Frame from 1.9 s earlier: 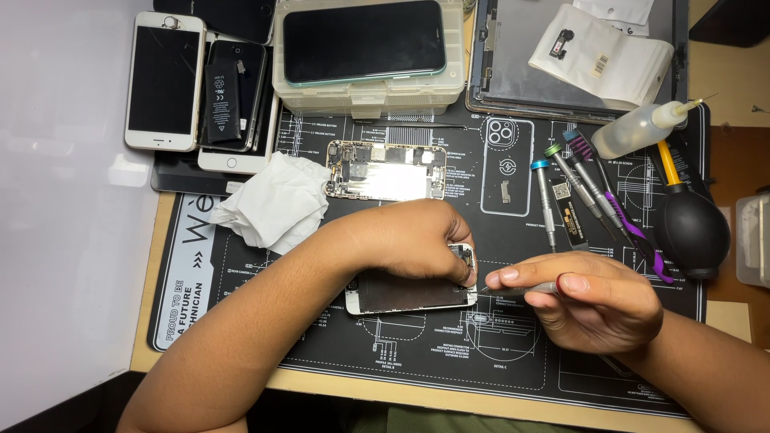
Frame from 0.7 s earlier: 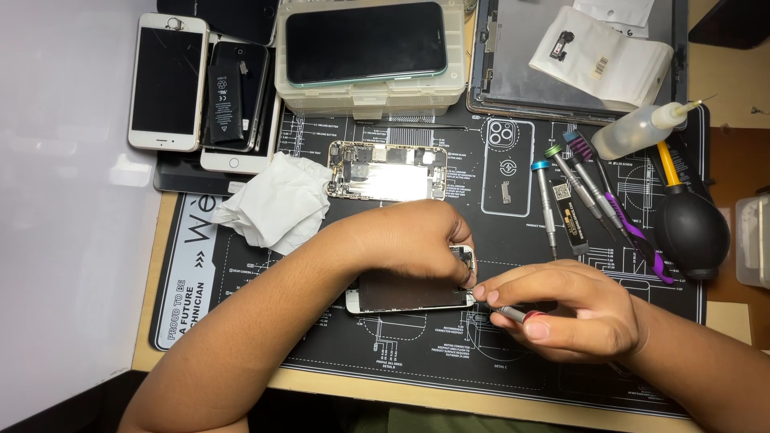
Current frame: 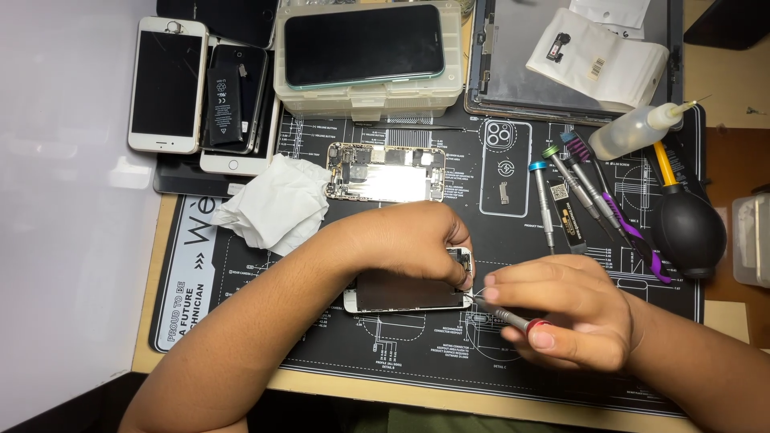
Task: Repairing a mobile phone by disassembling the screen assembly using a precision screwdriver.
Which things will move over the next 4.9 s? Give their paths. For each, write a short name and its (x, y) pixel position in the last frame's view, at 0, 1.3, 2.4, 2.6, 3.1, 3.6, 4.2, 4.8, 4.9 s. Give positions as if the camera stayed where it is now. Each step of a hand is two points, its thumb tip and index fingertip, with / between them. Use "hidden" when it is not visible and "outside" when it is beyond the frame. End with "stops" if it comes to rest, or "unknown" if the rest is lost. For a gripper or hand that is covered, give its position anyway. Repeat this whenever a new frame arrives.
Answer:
red-capped precision screwdriver: (507, 316) (510, 334) (503, 330) (503, 331) (570, 273) (529, 203) (532, 200) (540, 185) (539, 185)
right hand: (511, 326)/(535, 338) (529, 354)/(537, 362) (497, 334)/(526, 361) (508, 338)/(497, 322) (555, 286)/(631, 285) (530, 212)/(575, 190) (529, 211)/(581, 186) (539, 182)/(580, 140) (538, 181)/(577, 138)

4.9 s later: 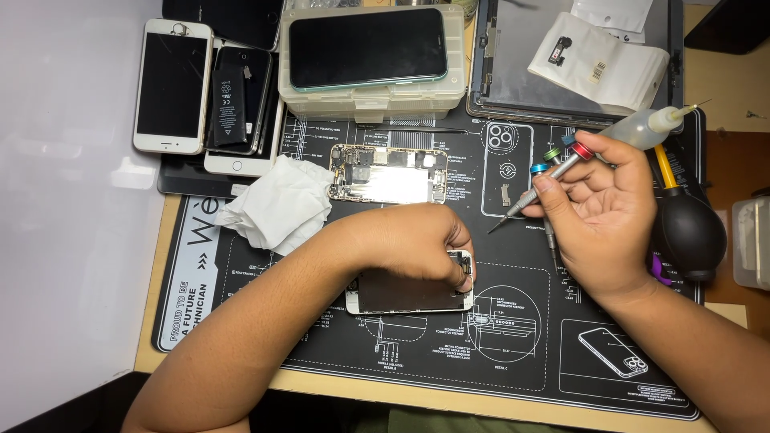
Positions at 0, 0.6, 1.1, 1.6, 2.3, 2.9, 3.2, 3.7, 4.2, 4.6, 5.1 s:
red-capped precision screwdriver: (541, 186) (543, 185) (557, 267) (529, 287) (521, 283) (510, 312) (507, 317) (511, 323) (505, 329) (503, 325) (500, 323)
right hand: (540, 182)/(579, 140) (544, 181)/(582, 140) (554, 272)/(616, 240) (529, 293)/(578, 275) (518, 292)/(564, 274) (505, 323)/(538, 333) (500, 325)/(538, 346) (537, 340)/(526, 328) (498, 336)/(531, 369) (493, 335)/(531, 365) (499, 335)/(520, 350)

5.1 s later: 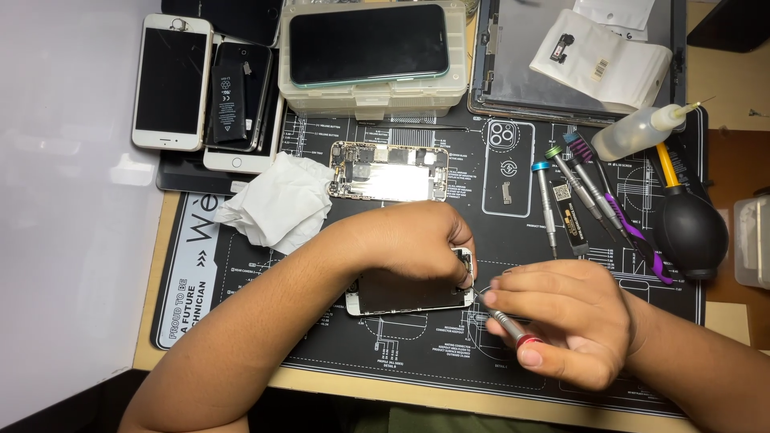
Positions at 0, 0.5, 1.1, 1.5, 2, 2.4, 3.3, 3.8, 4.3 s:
red-capped precision screwdriver: (502, 320) (509, 319) (516, 320) (545, 197) (532, 193) (532, 187) (539, 192) (551, 283) (525, 282)
right hand: (500, 332)/(522, 347) (505, 325)/(528, 347) (527, 331)/(501, 306) (532, 208)/(594, 179) (523, 204)/(584, 175) (526, 201)/(583, 170) (533, 204)/(596, 172) (542, 288)/(618, 288) (522, 287)/(576, 285)

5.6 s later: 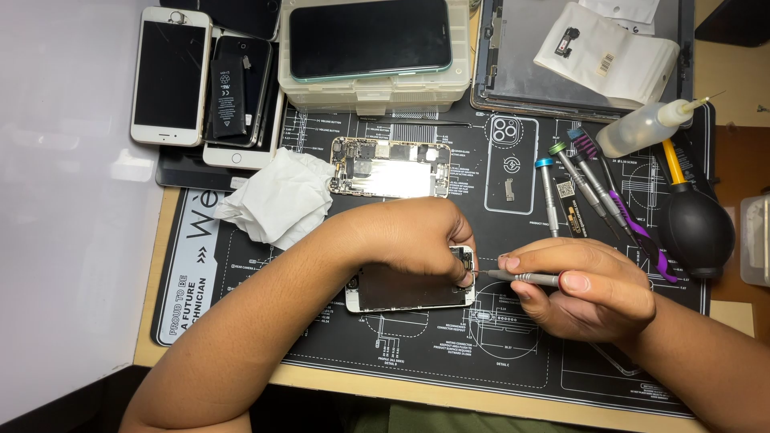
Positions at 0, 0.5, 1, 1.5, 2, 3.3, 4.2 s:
red-capped precision screwdriver: (525, 278) (512, 292) (508, 289) (510, 297) (506, 291) (557, 174) (532, 177)
left hand: (466, 283)/(469, 276) (467, 284)/(463, 274) (466, 282)/(464, 273) (468, 282)/(450, 275) (468, 281)/(448, 272) (456, 298)/(458, 276) (442, 297)/(454, 274)
right hand: (519, 284)/(572, 278) (508, 295)/(537, 303) (494, 298)/(538, 298) (505, 301)/(525, 317) (503, 301)/(530, 312) (548, 182)/(608, 153) (528, 188)/(558, 158)

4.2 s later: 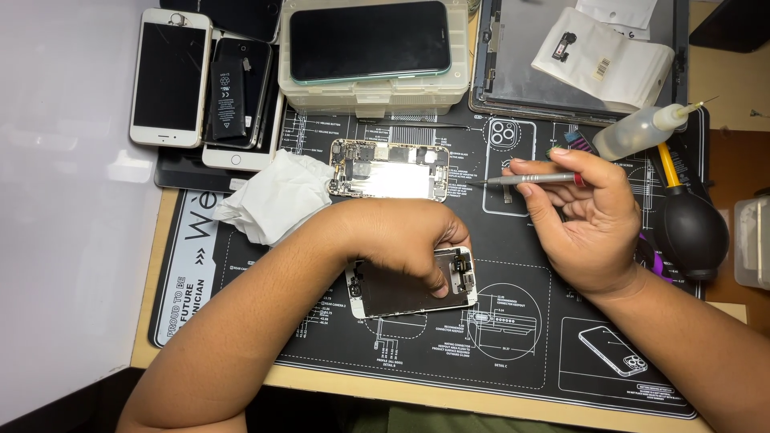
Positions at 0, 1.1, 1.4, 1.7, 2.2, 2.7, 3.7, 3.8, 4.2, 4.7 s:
white phone screen assembly: (411, 284) (412, 284) (412, 285) (413, 285) (465, 253) (472, 244) stops
red-capped precision screwdriver: (529, 179) (549, 172) (548, 171) (550, 172) (670, 214) (629, 308) (598, 294) stops
left hand: (440, 298)/(452, 275) (441, 297)/(452, 276) (441, 298)/(454, 276) (445, 297)/(456, 279) (494, 224)/(503, 199) (487, 237)/(498, 192) (486, 240)/(497, 192) stops
right hand: (526, 190)/(555, 161) (543, 179)/(593, 133) (544, 178)/(593, 132) (547, 180)/(596, 134) (652, 208)/outside (600, 292)/(757, 367) (571, 287)/(693, 331) (572, 285)/(691, 327) (569, 280)/(686, 320) (559, 285)/(673, 305)

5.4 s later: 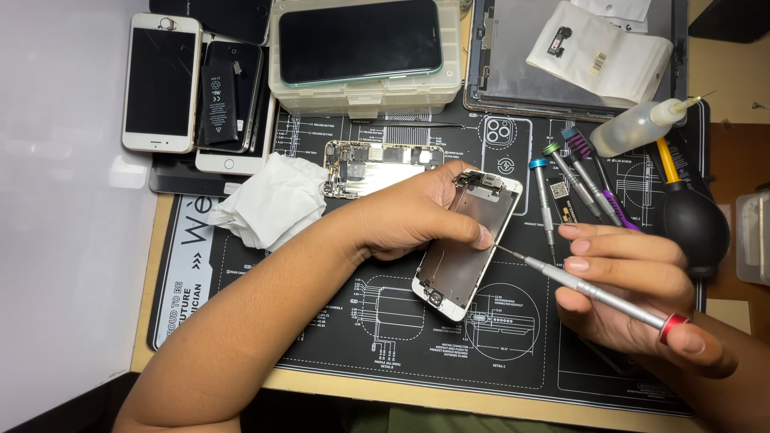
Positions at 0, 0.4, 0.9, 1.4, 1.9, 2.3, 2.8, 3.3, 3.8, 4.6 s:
white phone screen assembly: (467, 245) (468, 243) (467, 240) (471, 232) (453, 165) (407, 140) (408, 141) (412, 145) (421, 151) (436, 164)
red-capped precision screwdriver: (592, 291) (595, 282) (591, 281) (599, 280) (572, 170) (542, 174) (536, 176) (550, 170) (538, 191) (532, 182)
left hand: (485, 240)/(491, 191) (484, 237)/(490, 189) (483, 235)/(490, 188) (486, 228)/(493, 174) (460, 153)/(475, 113) (401, 119)/(416, 89) (402, 121)/(416, 94) (407, 124)/(422, 98) (418, 131)/(427, 100) (437, 146)/(448, 97)
right hand: (567, 294)/(696, 331) (578, 296)/(692, 311) (565, 273)/(679, 308) (580, 271)/(700, 312) (558, 179)/(638, 143) (534, 179)/(545, 168) (529, 181)/(539, 168) (544, 177)/(574, 151) (535, 195)/(575, 128) (522, 186)/(555, 126)

